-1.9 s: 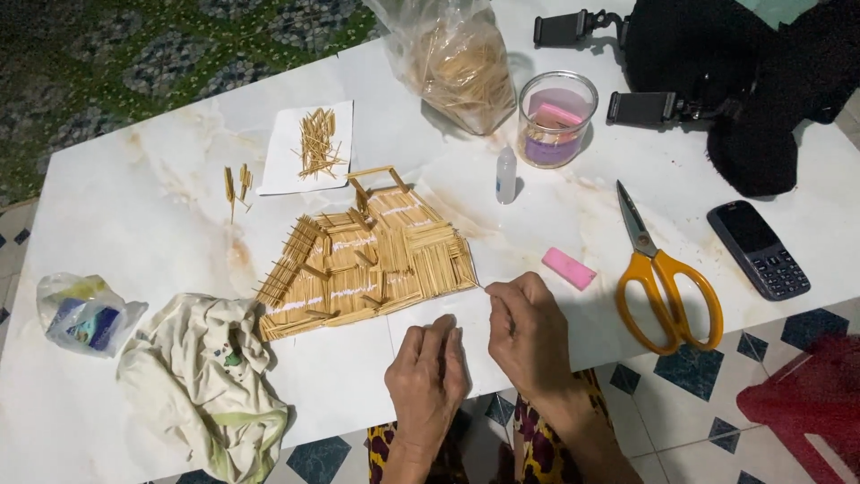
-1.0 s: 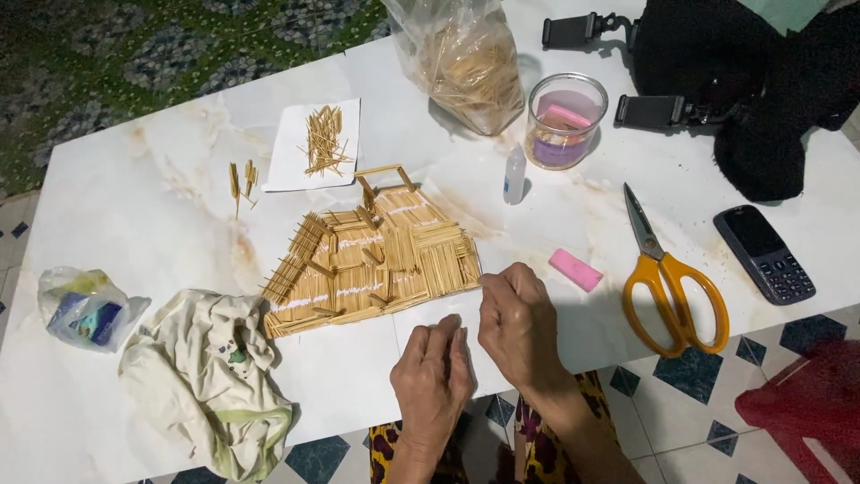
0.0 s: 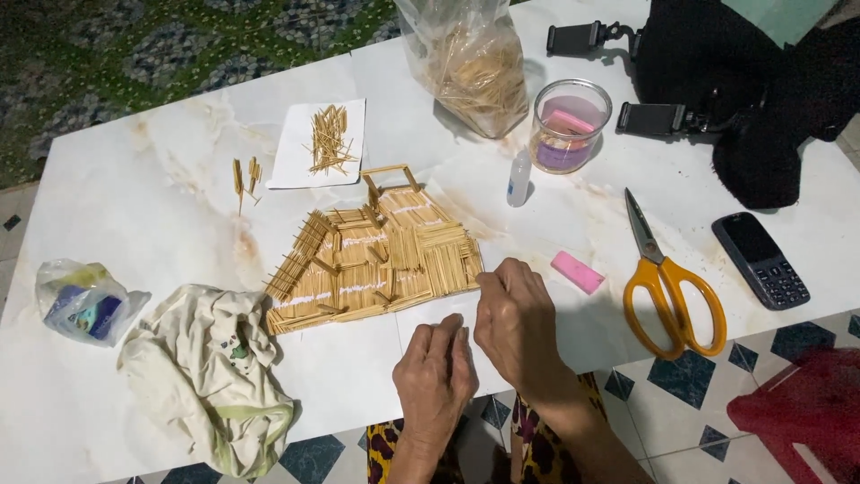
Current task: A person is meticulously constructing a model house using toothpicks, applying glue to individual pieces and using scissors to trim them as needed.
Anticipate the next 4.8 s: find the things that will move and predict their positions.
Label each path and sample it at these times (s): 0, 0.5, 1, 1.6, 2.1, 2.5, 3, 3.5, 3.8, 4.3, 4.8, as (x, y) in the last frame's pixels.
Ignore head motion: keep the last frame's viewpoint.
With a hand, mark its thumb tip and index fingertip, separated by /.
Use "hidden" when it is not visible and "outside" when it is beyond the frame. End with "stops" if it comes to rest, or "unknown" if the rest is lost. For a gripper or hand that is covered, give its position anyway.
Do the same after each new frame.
right hand: (493, 296)/(477, 280) (497, 290)/(481, 277) (496, 286)/(481, 272) (496, 285)/(497, 271) (483, 276)/(481, 263) (477, 280)/(472, 274) (515, 266)/(511, 256) (474, 240)/(466, 239) (464, 237)/(460, 237) (457, 241)/(460, 242) (480, 231)/(474, 238)

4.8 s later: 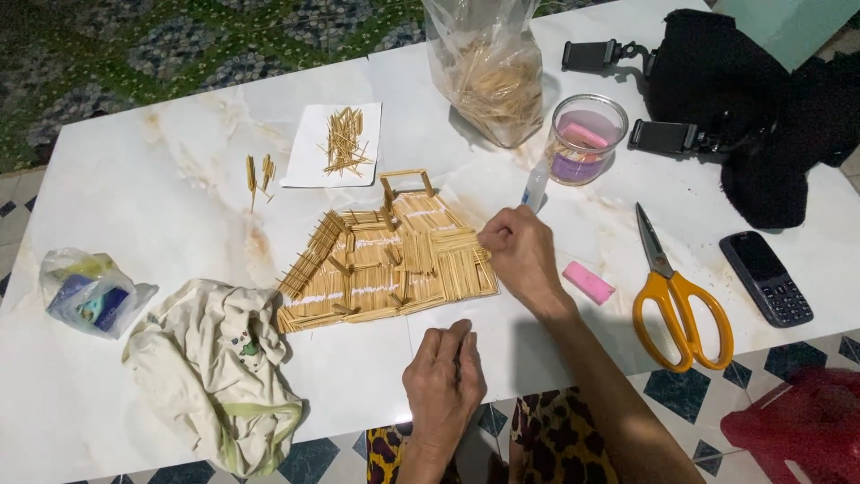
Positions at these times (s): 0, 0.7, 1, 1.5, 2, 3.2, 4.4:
thin toothpick: hidden hidden hidden hidden hidden (577, 316) (477, 306)
left hand: (465, 342)/(466, 322) (465, 342)/(464, 321) (464, 344)/(465, 323) (467, 349)/(465, 330) (477, 354)/(474, 337) (617, 333)/(606, 308) (410, 368)/(392, 337)
right hand: (494, 238)/(489, 245) (496, 261)/(492, 250) (576, 255)/(572, 249) (599, 239)/(594, 249) (620, 252)/(613, 248) (600, 347)/(596, 338) (494, 319)/(488, 318)

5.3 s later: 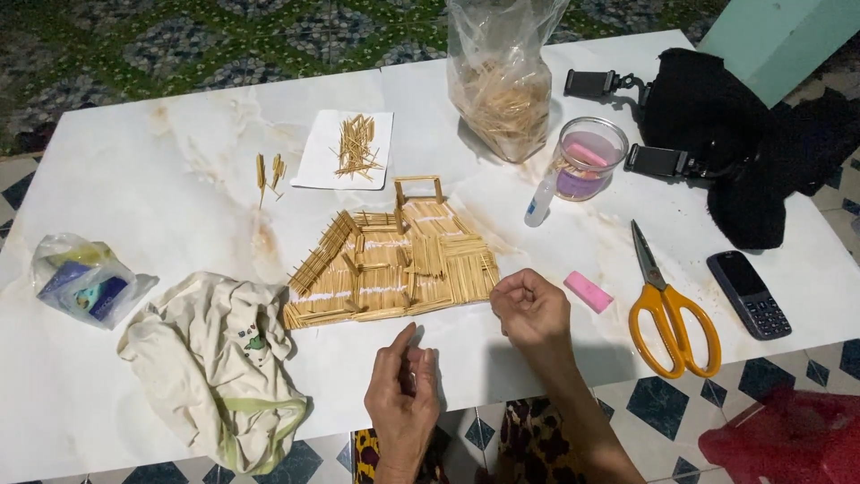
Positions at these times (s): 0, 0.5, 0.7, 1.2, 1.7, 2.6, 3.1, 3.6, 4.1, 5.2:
thin toothpick: (490, 286) hidden hidden hidden hidden (576, 296) (574, 325) (529, 289) hidden (491, 273)
short toothpick piece: hidden hidden hidden hidden (518, 272) (518, 272) (464, 303) (408, 336) (420, 338) (418, 340)
left hand: (431, 356)/(413, 329) (431, 355)/(412, 328) (431, 357)/(412, 328) (433, 355)/(413, 329) (433, 356)/(414, 328) (561, 309)/(551, 269) (547, 334)/(544, 317) (439, 356)/(435, 335) (426, 356)/(420, 333) (430, 358)/(423, 334)
right hand: (495, 302)/(495, 299) (495, 298)/(493, 296) (497, 295)/(497, 295) (495, 298)/(495, 298) (517, 295)/(517, 293) (577, 324)/(577, 316) (601, 345)/(591, 325) (537, 294)/(536, 295) (507, 280)/(503, 282) (505, 282)/(501, 284)

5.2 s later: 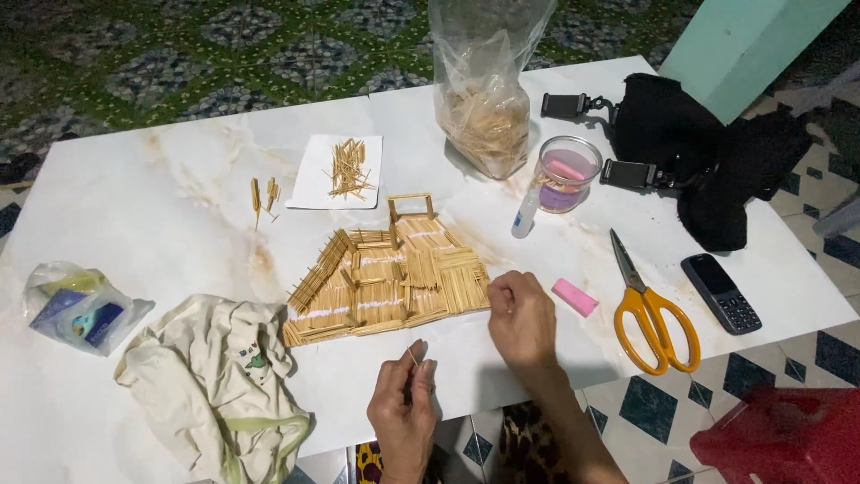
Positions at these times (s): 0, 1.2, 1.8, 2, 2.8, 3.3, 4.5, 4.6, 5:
thin toothpick: (484, 285) (501, 252) (495, 245) (495, 245) (498, 247) (500, 254) (493, 269) stops
left hand: (430, 369)/(421, 346) (471, 359)/(457, 340) stops
right hand: (497, 294)/(494, 295) (508, 256)/(509, 252) (499, 256)/(499, 253) (498, 256)/(499, 254) (500, 257)/(502, 253) (504, 265)/(507, 261) (498, 275)/(501, 273) stops

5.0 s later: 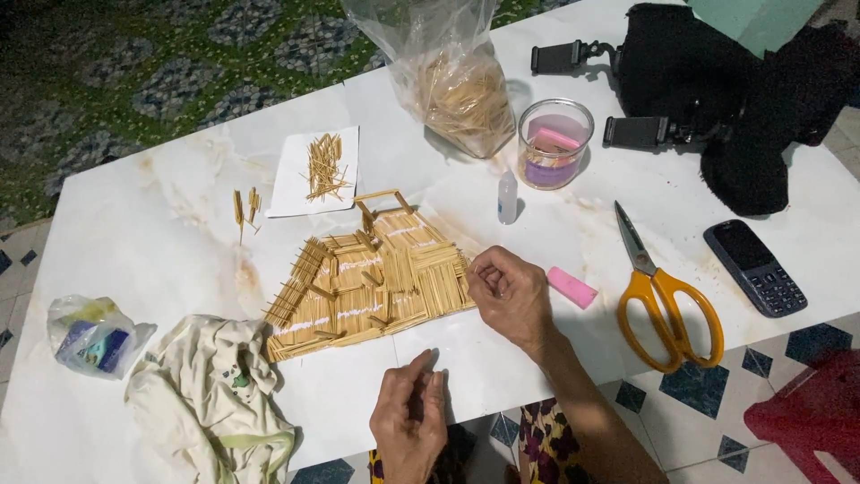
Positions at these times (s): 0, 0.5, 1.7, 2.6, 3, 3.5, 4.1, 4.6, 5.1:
thin toothpick: (465, 273) (458, 277) hidden (537, 313) (545, 303) (544, 303) (546, 303) (541, 308) (478, 287)
left hand: (439, 380)/(431, 357) (440, 381)/(431, 356) (443, 389)/(432, 365) (485, 371)/(482, 346) (485, 332)/(490, 321) (482, 326)/(488, 317) (483, 326)/(487, 313) (447, 362)/(450, 347) (387, 403)/(389, 383)
right hand: (474, 281)/(475, 279) (468, 287)/(469, 288) (483, 308)/(485, 303) (546, 331)/(547, 326) (553, 324)/(558, 319) (553, 323)/(557, 318) (554, 323)/(559, 318) (549, 324)/(551, 322) (497, 301)/(491, 298)

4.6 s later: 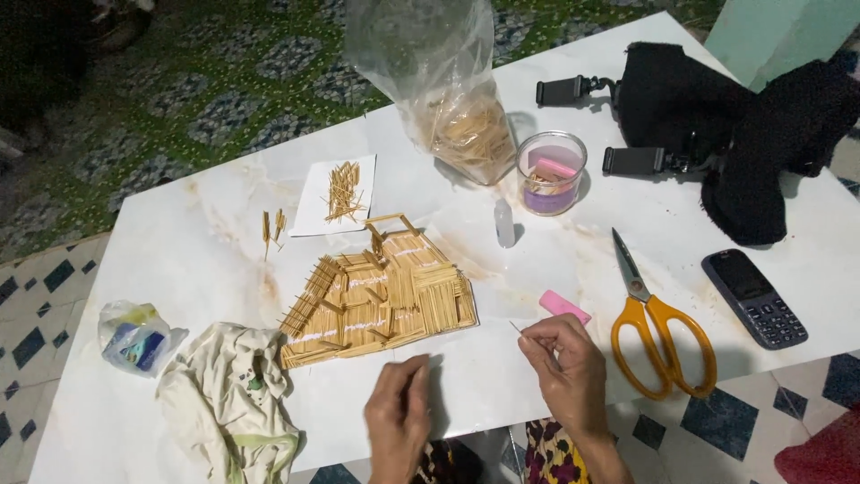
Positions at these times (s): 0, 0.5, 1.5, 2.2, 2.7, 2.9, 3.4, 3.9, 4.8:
thin toothpick: (516, 328) (457, 306) (444, 305) (447, 329) (445, 334) (446, 335) (445, 313) (441, 310) hidden
left hand: (425, 377)/(429, 362) (367, 412)/(371, 394) stops
right hand: (523, 344)/(525, 342) (473, 320)/(468, 317) (459, 318)/(452, 317) (464, 338)/(455, 339) (462, 345)/(452, 341) (465, 342)/(455, 345) (457, 322)/(455, 322) (451, 317)/(452, 322) (475, 336)/(471, 334)

